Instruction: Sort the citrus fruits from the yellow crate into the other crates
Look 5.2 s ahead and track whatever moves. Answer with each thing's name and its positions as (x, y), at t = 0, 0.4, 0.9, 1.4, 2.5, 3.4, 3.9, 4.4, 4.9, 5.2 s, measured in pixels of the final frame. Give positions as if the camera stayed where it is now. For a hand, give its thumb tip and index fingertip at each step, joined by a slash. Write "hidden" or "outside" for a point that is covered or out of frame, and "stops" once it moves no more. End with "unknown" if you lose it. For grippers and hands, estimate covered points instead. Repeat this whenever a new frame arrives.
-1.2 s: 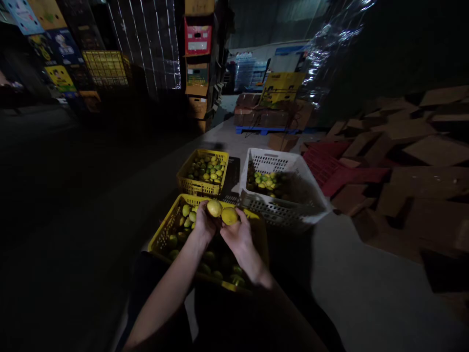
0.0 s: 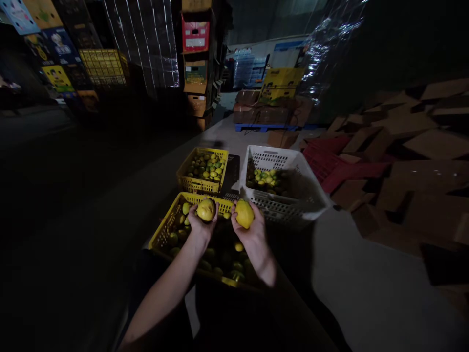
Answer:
elongated yellow lemon: (245, 213) (240, 215) (242, 227) (243, 230) (240, 222) (233, 207) (232, 203) (229, 202) (232, 202) (235, 202)
blemished yellow lemon: (206, 209) (206, 211) (207, 224) (206, 227) (207, 218) (209, 200) (207, 190) (198, 194) stops
left hand: (199, 204)/(201, 197) (204, 198)/(204, 198) (206, 199)/(203, 215) (204, 198)/(200, 218) (205, 198)/(205, 207) (202, 193)/(210, 189) (196, 188)/(216, 185) (187, 190)/(208, 193) (192, 184)/(207, 191) (213, 193)/(205, 188)
right hand: (247, 202)/(246, 202) (239, 201)/(240, 202) (239, 210)/(239, 219) (238, 211)/(243, 221) (235, 202)/(238, 209) (237, 197)/(235, 197) (227, 203)/(226, 200) (231, 197)/(225, 202) (220, 203)/(235, 194) (218, 210)/(242, 192)

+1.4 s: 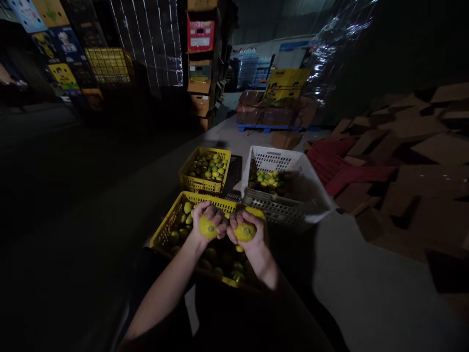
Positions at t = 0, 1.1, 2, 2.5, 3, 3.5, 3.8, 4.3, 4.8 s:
elongated yellow lemon: (245, 231) (242, 222) (235, 207) (235, 203) (232, 203) (234, 202) (237, 202) stops
blemished yellow lemon: (207, 227) (209, 217) (211, 200) (210, 190) (201, 193) (203, 191) (204, 193) (212, 197) (213, 199)
left hand: (207, 198)/(202, 217) (208, 198)/(207, 207) (204, 193)/(212, 189) (198, 188)/(219, 185) (190, 189)/(210, 193) (194, 183)/(209, 191) (215, 193)/(208, 188) (224, 210)/(207, 186) (225, 211)/(205, 188)
right hand: (241, 211)/(246, 222) (238, 202)/(240, 209) (240, 198)/(237, 198) (230, 203)/(228, 200) (234, 197)/(228, 202) (223, 203)/(238, 194) (221, 210)/(245, 192) (228, 208)/(241, 195) (227, 211)/(245, 195)

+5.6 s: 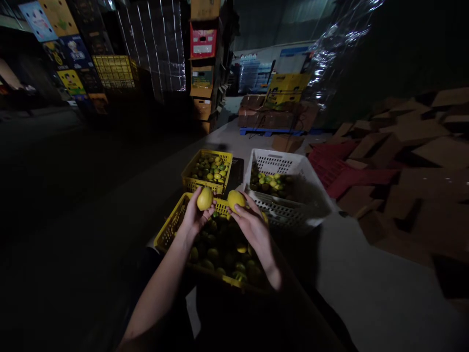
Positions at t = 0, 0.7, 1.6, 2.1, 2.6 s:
elongated yellow lemon: (236, 200) (238, 210) (237, 211) hidden hidden
blemished yellow lemon: (204, 199) (210, 204) (202, 203) (182, 207) (183, 206)
left hand: (203, 188)/(210, 191) (207, 198)/(218, 195) (198, 197)/(199, 187) (178, 201)/(182, 192) (179, 201)/(182, 192)
right hand: (235, 205)/(239, 190) (240, 199)/(238, 200) (241, 200)/(238, 195) unknown

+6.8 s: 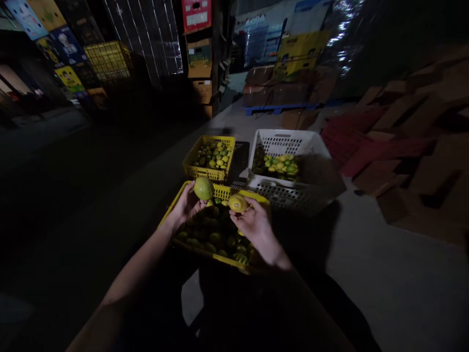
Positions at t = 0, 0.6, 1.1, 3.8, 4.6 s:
golden yellow lemon: (237, 203) (236, 193) (241, 195) (238, 206) (244, 220)
green citrus fruit: (203, 189) (216, 185) (222, 192) (212, 198) (207, 214)
left hand: (197, 180)/(206, 187) (215, 184)/(219, 186) (215, 177)/(225, 186) (208, 189)/(211, 186) (213, 188)/(205, 205)
right hand: (244, 197)/(241, 199) (240, 191)/(237, 186) (250, 181)/(239, 192) (242, 191)/(242, 193) (244, 200)/(247, 205)

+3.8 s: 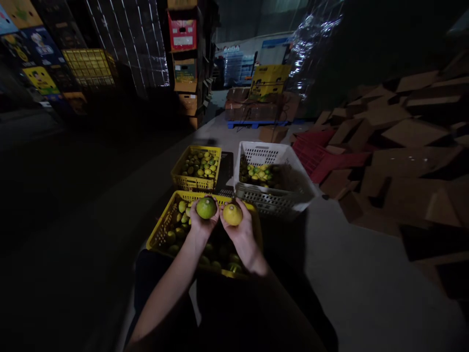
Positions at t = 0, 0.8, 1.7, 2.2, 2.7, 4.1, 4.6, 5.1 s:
golden yellow lemon: (232, 214) (241, 228) (234, 211) (233, 203) hidden (237, 206) (236, 211) (235, 210)
green citrus fruit: (207, 207) (204, 224) (206, 207) (207, 199) (207, 201) (201, 202) (208, 207) (208, 207)
left hand: (202, 199)/(205, 195) (208, 197)/(202, 215) (201, 201)/(206, 196) (200, 193)/(209, 187) (203, 196)/(209, 189) (195, 191)/(203, 185) (201, 196)/(204, 187) (201, 197)/(205, 188)
right hand: (235, 199)/(236, 201) (240, 208)/(243, 213) (237, 201)/(237, 199) (240, 199)/(237, 195) unknown

